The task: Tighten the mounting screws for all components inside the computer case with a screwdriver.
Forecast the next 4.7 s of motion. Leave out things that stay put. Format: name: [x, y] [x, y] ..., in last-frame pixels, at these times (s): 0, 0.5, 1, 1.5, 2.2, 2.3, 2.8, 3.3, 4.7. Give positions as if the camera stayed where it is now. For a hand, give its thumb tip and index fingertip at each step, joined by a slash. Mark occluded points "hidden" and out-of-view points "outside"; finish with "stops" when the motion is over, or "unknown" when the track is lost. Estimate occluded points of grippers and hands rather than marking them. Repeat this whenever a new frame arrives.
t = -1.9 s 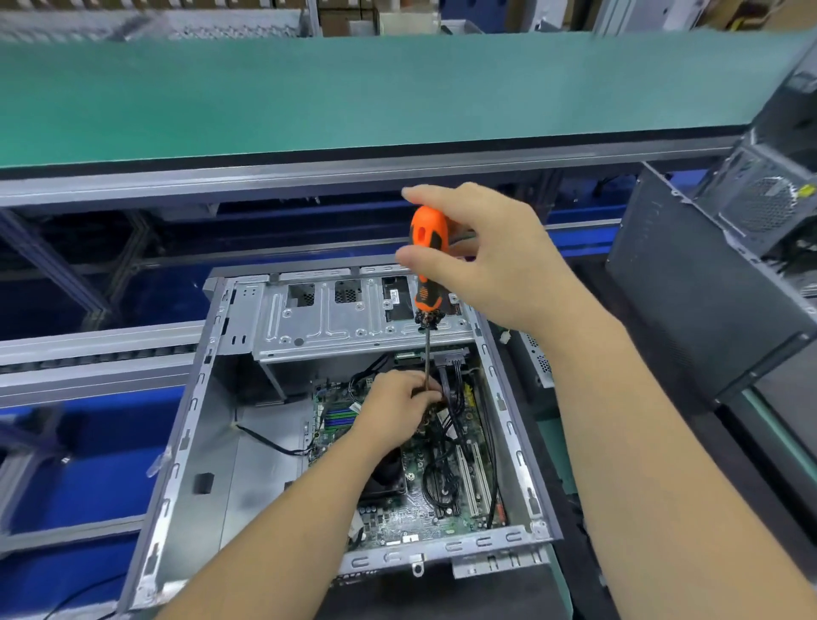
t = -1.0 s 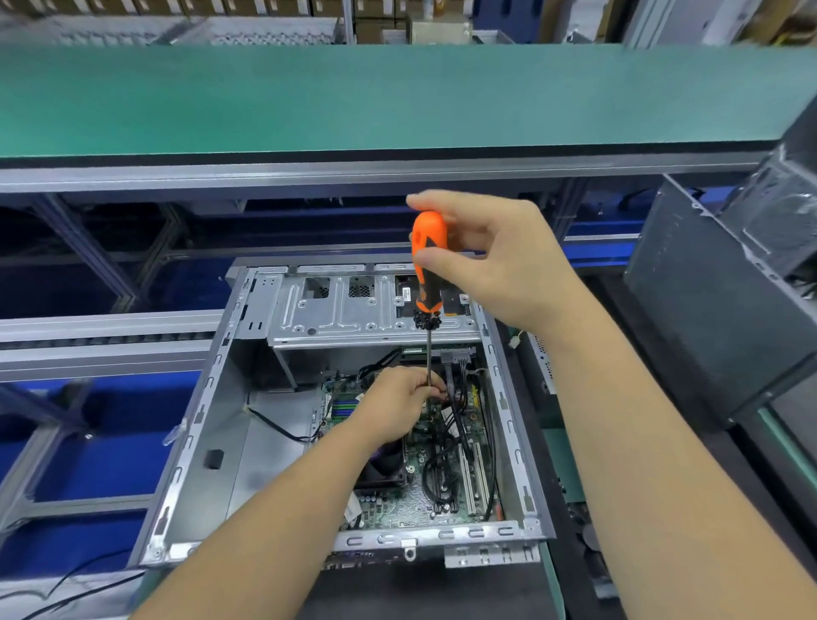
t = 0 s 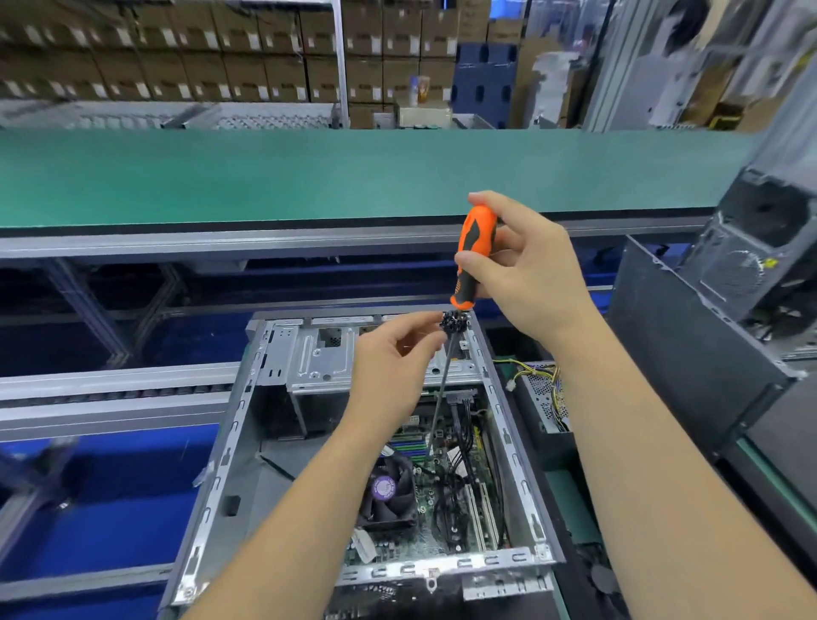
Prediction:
orange and black screwdriver: [467, 284] [475, 292] [480, 293] [476, 289] [504, 268] [504, 263] [523, 241] [516, 246] [492, 245]
left hand: [438, 334]/[445, 314] [451, 335]/[459, 333] [451, 342]/[450, 334] [453, 340]/[451, 330] [390, 398]/[391, 393] [388, 417]/[387, 411] [405, 439]/[404, 437] [403, 432]/[399, 433] [407, 433]/[407, 425]
right hand: [459, 257]/[466, 201] [466, 263]/[475, 207] [476, 263]/[486, 210] [471, 259]/[484, 208] [507, 237]/[526, 185] [506, 230]/[526, 177] [531, 206]/[557, 150] [524, 211]/[551, 157] [498, 214]/[511, 154]

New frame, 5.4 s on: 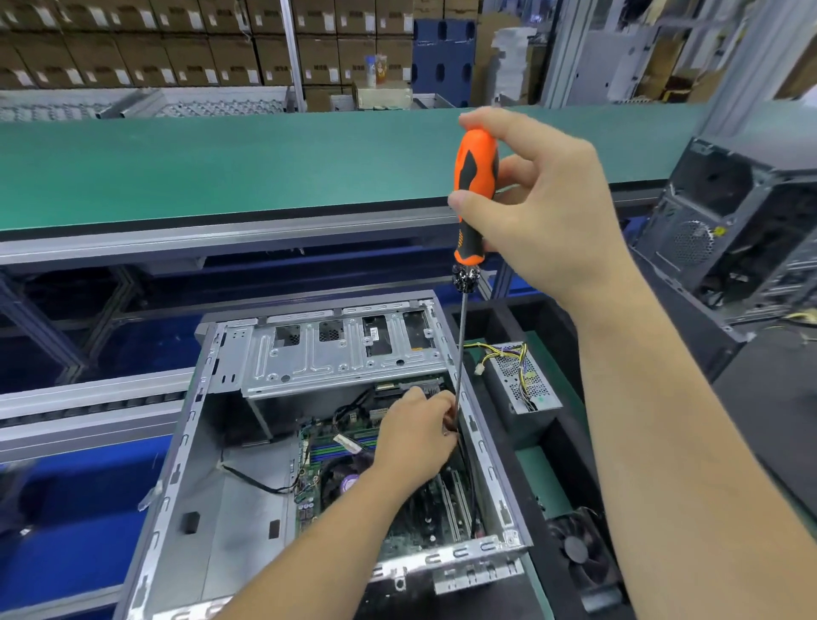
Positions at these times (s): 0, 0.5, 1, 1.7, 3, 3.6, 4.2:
orange and black screwdriver: [471, 236] [461, 252] [462, 251] [462, 251] [464, 257] [469, 254] [483, 249]
right hand: [457, 196]/[460, 120] [446, 215]/[447, 148] [448, 215]/[451, 147] [443, 218]/[451, 150] [451, 223]/[448, 155] [458, 219]/[457, 152] [474, 212]/[479, 143]

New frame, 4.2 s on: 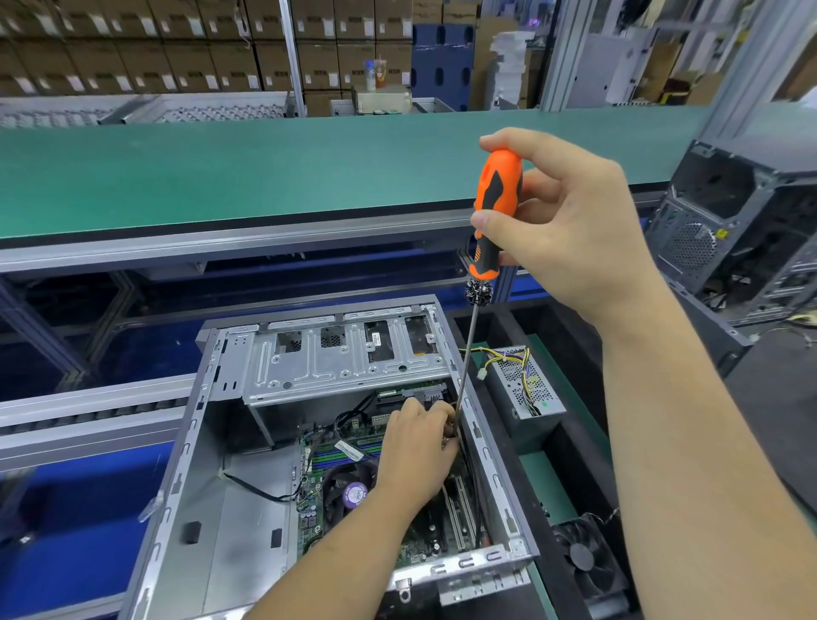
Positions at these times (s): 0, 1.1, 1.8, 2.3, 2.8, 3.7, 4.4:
orange and black screwdriver: [486, 254] [487, 248] [485, 258] [459, 297] [444, 318] stops
left hand: [457, 436]/[455, 419] [452, 434]/[452, 417] [455, 441]/[448, 423] [440, 461]/[437, 441] [436, 473]/[418, 476] stops
right hand: [477, 218]/[482, 148] [470, 210]/[482, 136] [470, 223]/[475, 149] [443, 271]/[443, 213] [425, 299]/[423, 245] [419, 307]/[416, 256] [424, 291]/[421, 246]

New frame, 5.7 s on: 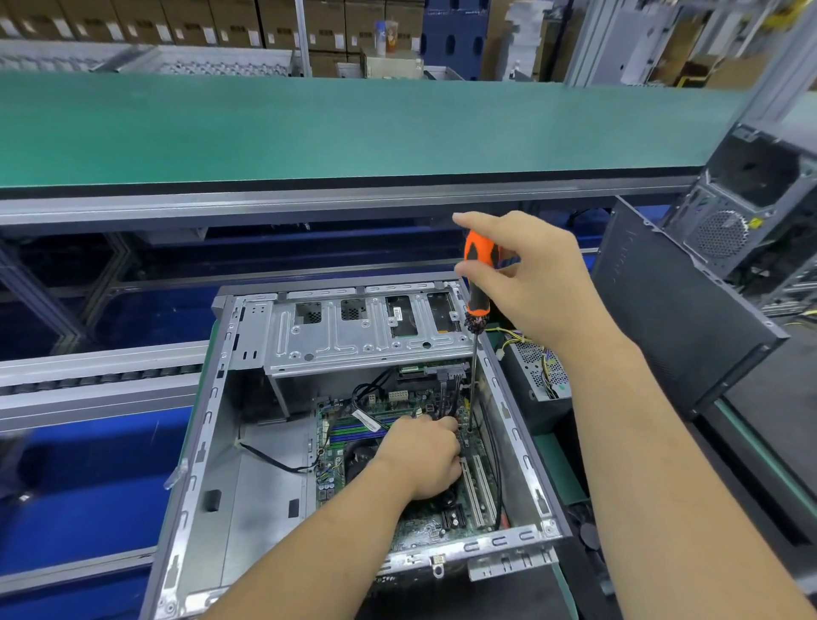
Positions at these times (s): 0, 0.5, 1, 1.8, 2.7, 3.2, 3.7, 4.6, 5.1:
orange and black screwdriver: [479, 295] [478, 295] [473, 297] [483, 297] [489, 302] [488, 299] [489, 301] [489, 306] [490, 310]
left hand: [458, 454]/[439, 458] [456, 453]/[439, 456] [456, 452]/[438, 457] [458, 452]/[440, 455] [458, 454]/[440, 454] [469, 419]/[472, 418] [487, 368]/[485, 379] [474, 374]/[482, 383] [473, 378]/[481, 373]

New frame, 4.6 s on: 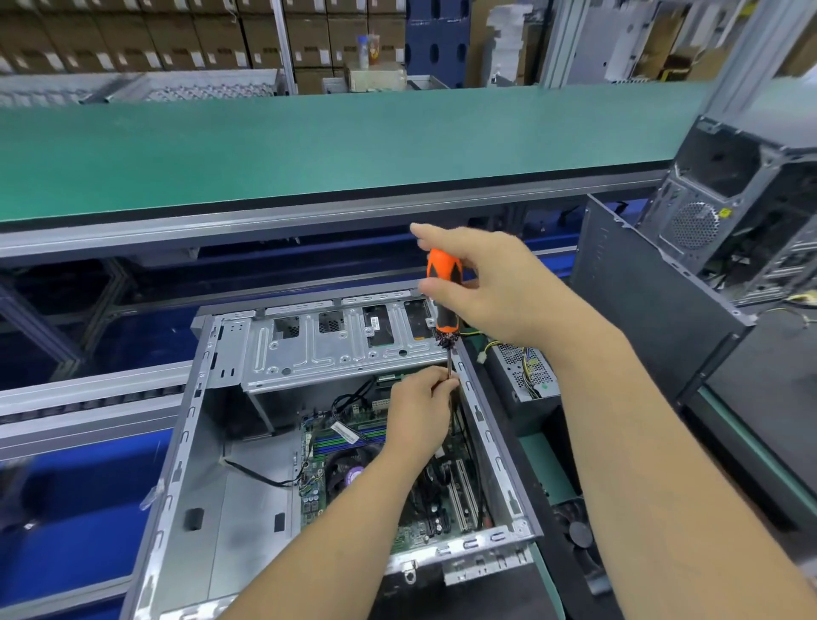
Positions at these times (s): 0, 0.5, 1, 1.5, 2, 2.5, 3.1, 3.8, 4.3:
orange and black screwdriver: [447, 312] [446, 316] [441, 315] [444, 312] [443, 315] [460, 310] [462, 309] [462, 306] [455, 312]
left hand: [449, 379]/[458, 387] [448, 383]/[456, 377] [416, 423]/[423, 415] [396, 425]/[396, 434] stops
right hand: [419, 286]/[408, 229] [415, 283]/[412, 237] [418, 273]/[412, 244] [424, 276]/[417, 235] [428, 276]/[420, 238] [433, 268]/[436, 237] [438, 267]/[441, 237] [442, 269]/[447, 226] [443, 277]/[436, 231]

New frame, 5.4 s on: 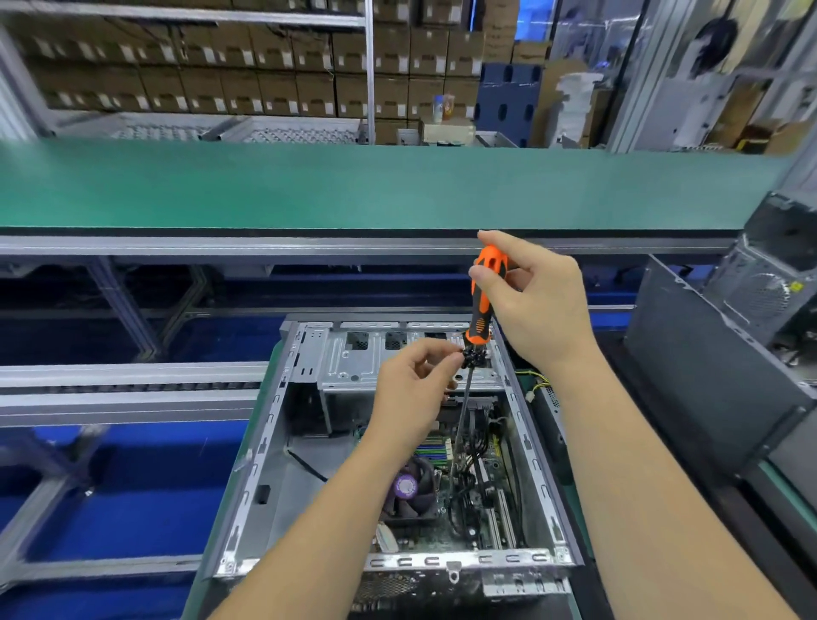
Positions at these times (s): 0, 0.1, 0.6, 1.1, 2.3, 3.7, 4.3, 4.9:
orange and black screwdriver: [480, 318] [477, 320] [481, 312] [508, 254] [488, 267] [327, 355] [331, 386] [338, 391]
left hand: [455, 356]/[463, 352] [457, 357]/[464, 345] [432, 360]/[435, 359] [371, 443]/[372, 445] [380, 440]/[379, 432] [331, 530]/[342, 527] [334, 552]/[342, 541] [332, 551]/[340, 553]
right hand: [473, 265]/[477, 232] [466, 269]/[470, 237] [479, 258]/[484, 229] [533, 192]/[544, 165] [510, 210]/[517, 185] [324, 325]/[305, 271] [326, 360]/[311, 318] [332, 363]/[319, 320]

